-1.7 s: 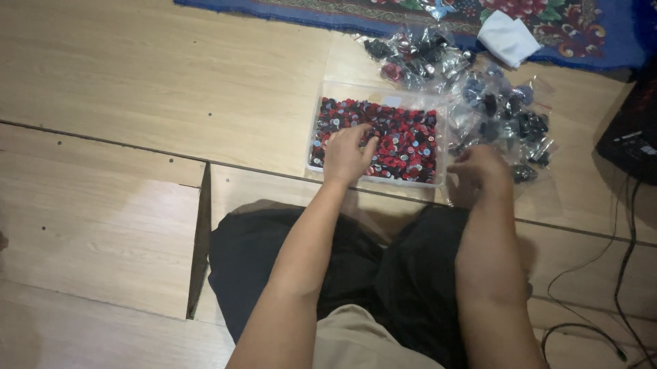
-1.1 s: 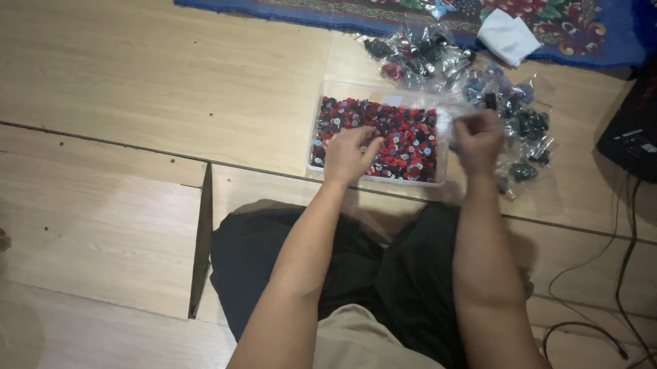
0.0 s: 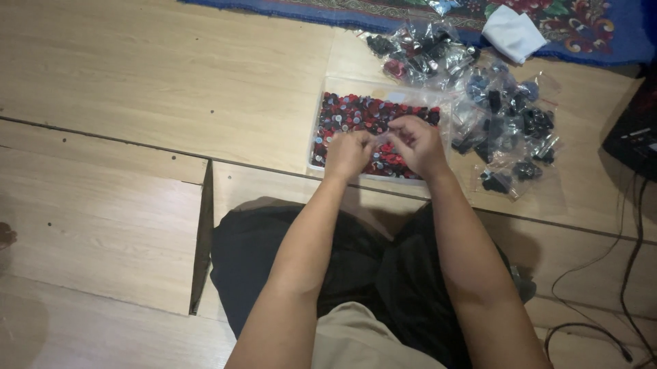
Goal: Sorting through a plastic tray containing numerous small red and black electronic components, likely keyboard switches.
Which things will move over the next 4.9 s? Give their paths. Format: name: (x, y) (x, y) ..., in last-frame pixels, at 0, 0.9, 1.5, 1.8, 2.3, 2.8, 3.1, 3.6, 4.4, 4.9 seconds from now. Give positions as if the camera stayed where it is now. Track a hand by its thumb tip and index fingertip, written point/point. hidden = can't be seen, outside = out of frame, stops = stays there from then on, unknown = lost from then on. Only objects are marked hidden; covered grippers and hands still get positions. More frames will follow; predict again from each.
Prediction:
small clear plastic zip bag: (381, 138) (388, 138) (380, 142) (374, 143) (374, 142) (366, 130) (361, 123) (369, 130) (376, 137) (374, 136)
left hand: (371, 147)/(375, 144) (382, 141)/(385, 135) (378, 146)/(376, 142) (376, 152)/(377, 146) (380, 146)/(382, 137) (374, 131)/(363, 119) (375, 125)/(361, 112) (383, 134)/(368, 121) (391, 148)/(381, 132) (390, 148)/(381, 133)
right hand: (389, 136)/(388, 127) (397, 133)/(393, 135) (384, 145)/(385, 143) (378, 149)/(374, 143) (380, 146)/(377, 144) (389, 159)/(382, 154) (389, 143)/(385, 138) (379, 139)/(381, 151) (395, 128)/(388, 123) (404, 134)/(401, 130)

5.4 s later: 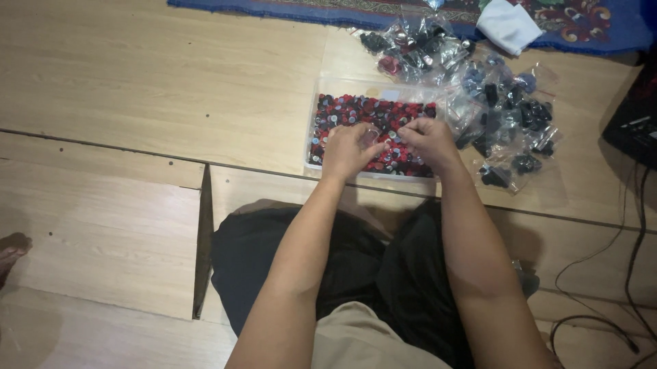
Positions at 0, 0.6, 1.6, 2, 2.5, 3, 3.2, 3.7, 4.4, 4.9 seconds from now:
small clear plastic zip bag: (370, 136) (372, 140) (371, 141) (368, 135) (367, 133) (358, 126) (358, 125) (361, 128) stops
left hand: (385, 147)/(375, 131) (378, 152)/(375, 130) (377, 154)/(376, 135) (376, 138)/(370, 129) (373, 141)/(370, 129) (366, 128)/(360, 116) (363, 129)/(356, 115) (368, 133)/(361, 121) stops
right hand: (401, 130)/(403, 132) (382, 135)/(377, 131) (372, 153)/(374, 146) (383, 153)/(379, 149) (400, 134)/(395, 130) (378, 128)/(374, 125) (363, 159)/(362, 154) (402, 123)/(398, 125) (391, 122)/(388, 112) (378, 140)/(376, 134)

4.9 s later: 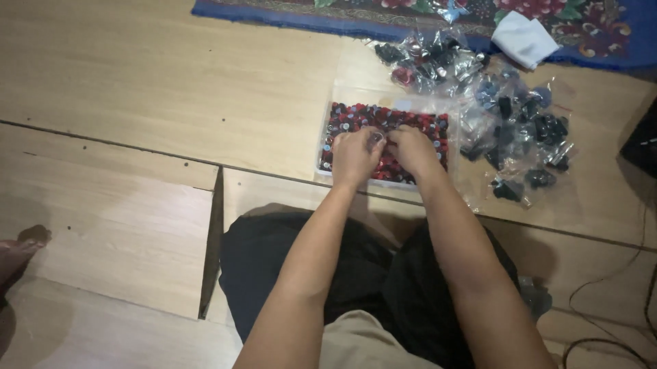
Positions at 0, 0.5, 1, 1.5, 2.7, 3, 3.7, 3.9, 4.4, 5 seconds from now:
right hand: (391, 149)/(389, 143) (405, 140)/(405, 136) (408, 137)/(409, 120) (405, 138)/(401, 134) (399, 168)/(396, 162) (407, 145)/(403, 141) (397, 159)/(393, 158) (408, 144)/(404, 140) (397, 135)/(386, 127) (396, 148)/(391, 145)

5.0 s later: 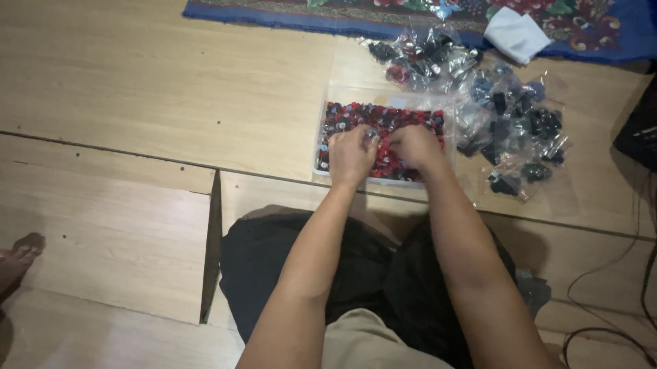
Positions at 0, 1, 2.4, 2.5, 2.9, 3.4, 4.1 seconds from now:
right hand: (393, 146)/(388, 142) (385, 136)/(383, 128) (406, 138)/(401, 129) (407, 140)/(401, 131) (411, 135)/(402, 125) (400, 130)/(402, 120) (386, 142)/(383, 142)

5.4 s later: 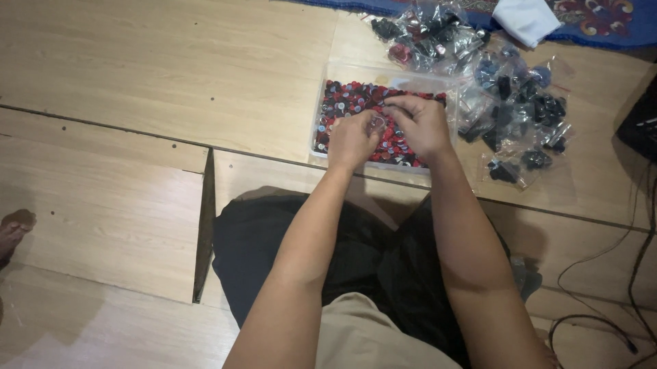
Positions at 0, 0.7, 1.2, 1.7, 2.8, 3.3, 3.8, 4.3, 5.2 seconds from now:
left hand: (377, 135)/(379, 118) (381, 126)/(376, 114) (382, 129)/(378, 116) (381, 129)/(377, 116) (379, 129)/(377, 116) (379, 130)/(376, 118) (380, 131)/(377, 119) (378, 120)/(371, 109) (376, 127)/(374, 114)
right hand: (392, 111)/(383, 102) (406, 130)/(399, 124) (400, 116)/(395, 111) (393, 135)/(389, 132) (400, 112)/(394, 109) (403, 125)/(401, 128) (400, 125)/(390, 128) (404, 125)/(398, 131) (401, 145)/(409, 132)

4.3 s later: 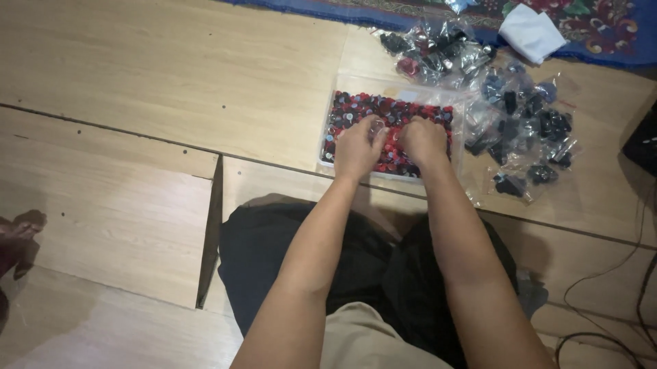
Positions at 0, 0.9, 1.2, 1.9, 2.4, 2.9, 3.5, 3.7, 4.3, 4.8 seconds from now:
small clear plastic zip bag: (378, 127) (379, 130) (379, 129) (379, 130) (380, 129) (380, 130) (379, 130) (378, 128) (376, 128) (354, 131)
left hand: (386, 132)/(380, 121) (384, 138)/(382, 126) (384, 139)/(381, 124) (386, 137)/(380, 126) (386, 136)/(380, 125) (384, 137)/(380, 124) (384, 134)/(379, 122) (383, 135)/(378, 123) (383, 132)/(377, 121) (355, 141)/(352, 123)
right hand: (411, 137)/(405, 143) (408, 156)/(416, 144) (415, 132)/(404, 122) (415, 147)/(411, 145) (397, 145)/(392, 128) (413, 151)/(404, 135) (402, 144)/(395, 137) (398, 158)/(395, 147) (398, 154)/(391, 144) (378, 167)/(367, 157)

